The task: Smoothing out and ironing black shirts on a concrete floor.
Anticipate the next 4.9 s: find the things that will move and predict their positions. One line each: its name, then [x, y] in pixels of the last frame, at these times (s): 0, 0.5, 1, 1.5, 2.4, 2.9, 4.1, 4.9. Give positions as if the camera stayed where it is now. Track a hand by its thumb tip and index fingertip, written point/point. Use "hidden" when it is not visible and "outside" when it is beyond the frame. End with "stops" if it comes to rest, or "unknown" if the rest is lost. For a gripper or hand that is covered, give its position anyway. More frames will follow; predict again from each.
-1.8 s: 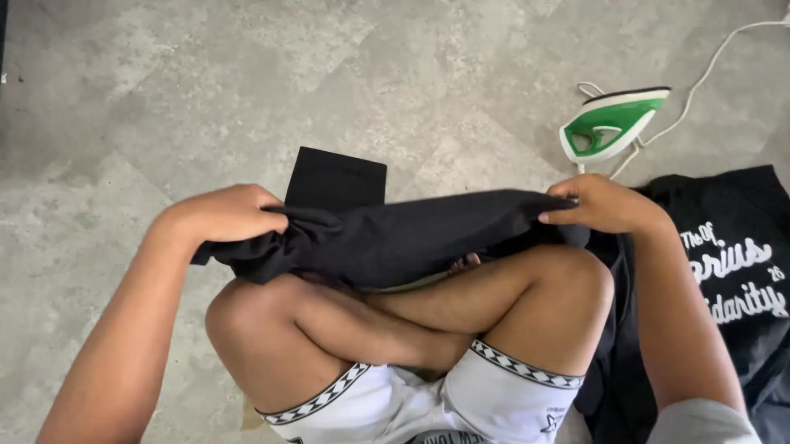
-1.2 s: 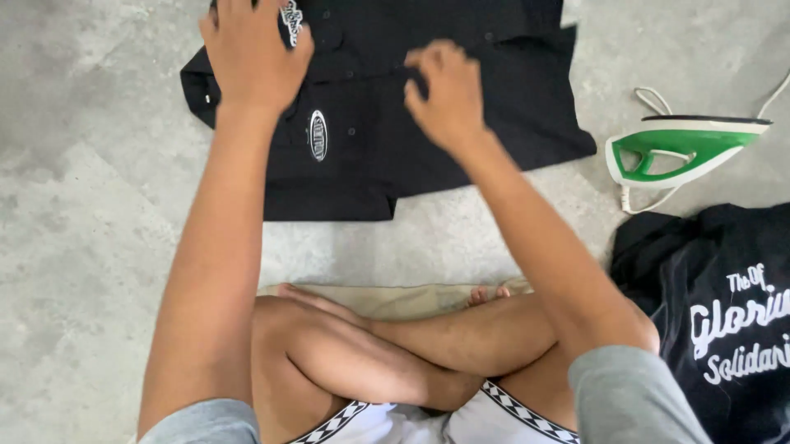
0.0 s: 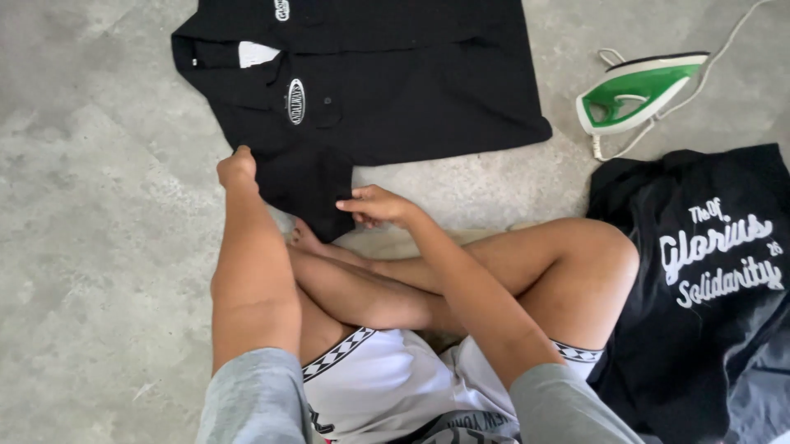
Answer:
black button-up shirt with white chest patches: [368, 64] [364, 76] [363, 85] [369, 89] [378, 101] stops
left hand: [246, 146]/[232, 161] [393, 184]/[387, 167] [392, 187]/[383, 173] [393, 190]/[384, 178] [454, 200]/[446, 173] stops
right hand: [344, 200]/[347, 204] [549, 139]/[552, 137] [535, 152]/[538, 146] [543, 164]/[544, 166] [480, 127]/[485, 107] [482, 116]/[498, 94] [483, 114]/[494, 90] [471, 145]/[495, 113]

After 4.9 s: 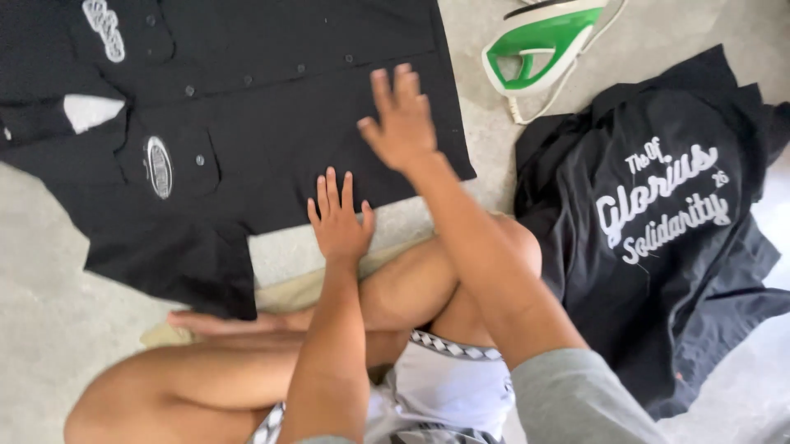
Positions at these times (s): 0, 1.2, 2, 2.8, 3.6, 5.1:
black button-up shirt with white chest patches: [244, 92] [244, 92] [244, 92] [208, 36] [204, 34] [261, 23]
left hand: [365, 205]/[346, 174] [171, 110]/[134, 85] [161, 222]/[119, 207] [132, 213]/[132, 213] [118, 228]/[99, 222] [295, 154]/[280, 119]
right hand: [369, 122]/[388, 72] [241, 144]/[227, 105] [268, 199]/[266, 160] [255, 231]/[268, 213] [246, 222]/[254, 204] [447, 109]/[476, 91]

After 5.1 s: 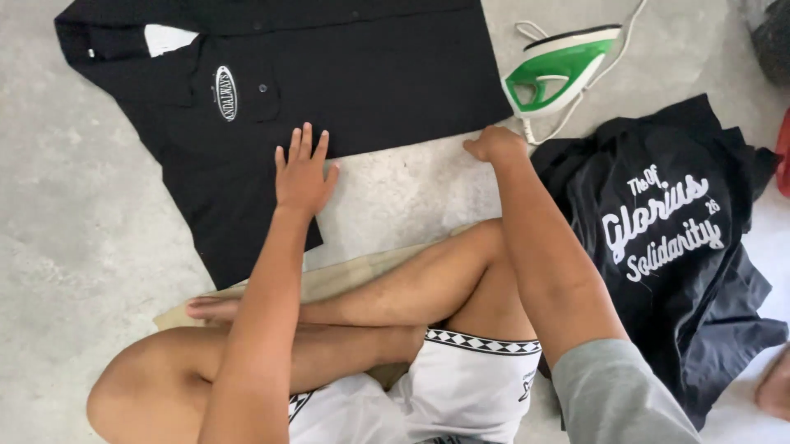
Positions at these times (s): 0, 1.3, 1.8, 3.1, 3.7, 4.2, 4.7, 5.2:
black button-up shirt with white chest patches: [302, 49] [300, 65] [300, 65] [306, 50] [296, 58] stops
left hand: [334, 167]/[322, 134] [342, 180]/[324, 154] [342, 183]/[325, 157] [349, 182]/[324, 160] [426, 199]/[413, 167] stops
right hand: [465, 144]/[489, 132] [406, 129]/[423, 104] [396, 148]/[407, 121] [488, 147]/[494, 150] [447, 121]/[470, 104] [437, 120]/[468, 99] [422, 118]/[433, 90] [398, 93]/[408, 60]

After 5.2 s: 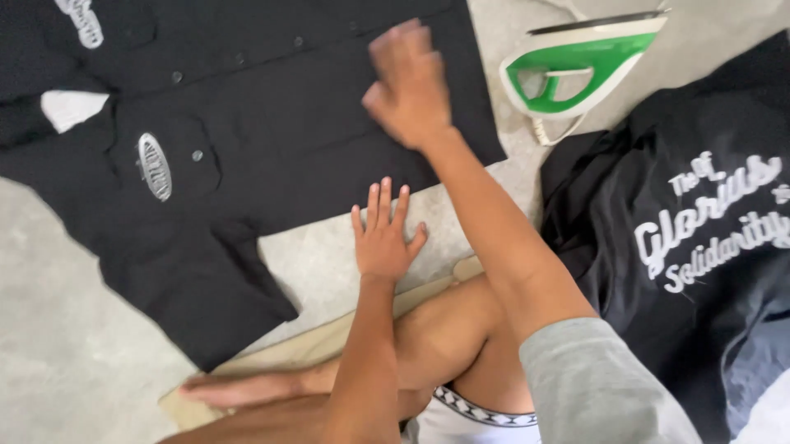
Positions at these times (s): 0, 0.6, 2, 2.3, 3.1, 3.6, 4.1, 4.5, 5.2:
right hand: [375, 105]/[381, 63] [371, 92]/[378, 50] [422, 163]/[445, 113] [400, 182]/[405, 126] [400, 153]/[411, 106] [414, 149]/[430, 103] [395, 120]/[408, 68] [345, 122]/[351, 64] [326, 161]/[318, 107]

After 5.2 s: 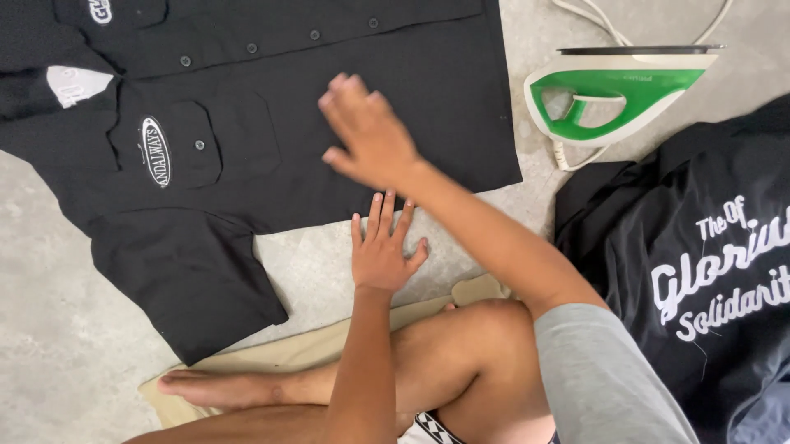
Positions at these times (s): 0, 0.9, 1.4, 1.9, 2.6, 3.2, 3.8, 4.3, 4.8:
left hand: [423, 241]/[408, 203] [421, 238]/[405, 198] [343, 170]/[337, 137] [264, 117]/[227, 76] [187, 125]/[156, 91] [163, 162]/[122, 126] [204, 134]/[141, 126] [189, 123]/[128, 96] [132, 147]/[107, 121]
right hand: [333, 153]/[330, 95] [420, 119]/[427, 70] [371, 130]/[373, 82] [357, 140]/[361, 92] [351, 141]/[359, 95] [354, 139]/[358, 92] [357, 133]/[362, 87] [355, 135]/[360, 87] [361, 131]/[367, 84]

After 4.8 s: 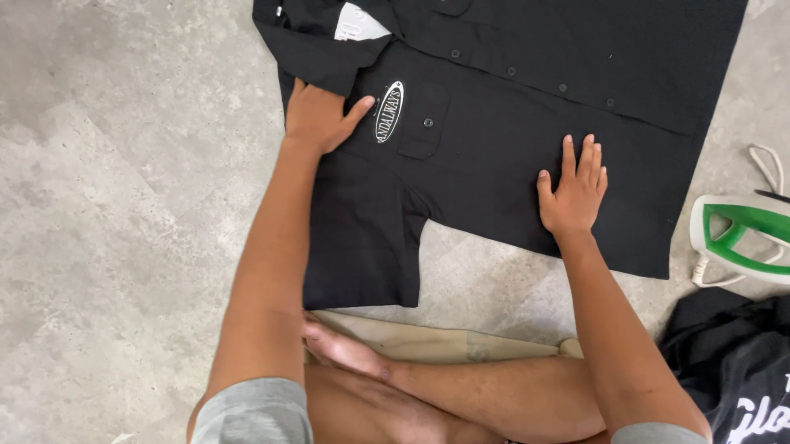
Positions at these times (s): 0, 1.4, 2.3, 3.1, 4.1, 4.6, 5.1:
left hand: [369, 99]/[353, 68] [362, 225]/[360, 174] [385, 231]/[358, 151] [382, 240]/[358, 156] [335, 291]/[324, 227] [334, 283]/[327, 238] [333, 284]/[328, 241]
right hand: [546, 174]/[571, 141] [542, 178]/[567, 145] [495, 211]/[512, 180] [498, 203]/[517, 170] [326, 199]/[313, 151] [357, 239]/[344, 197] [341, 196]/[333, 151]

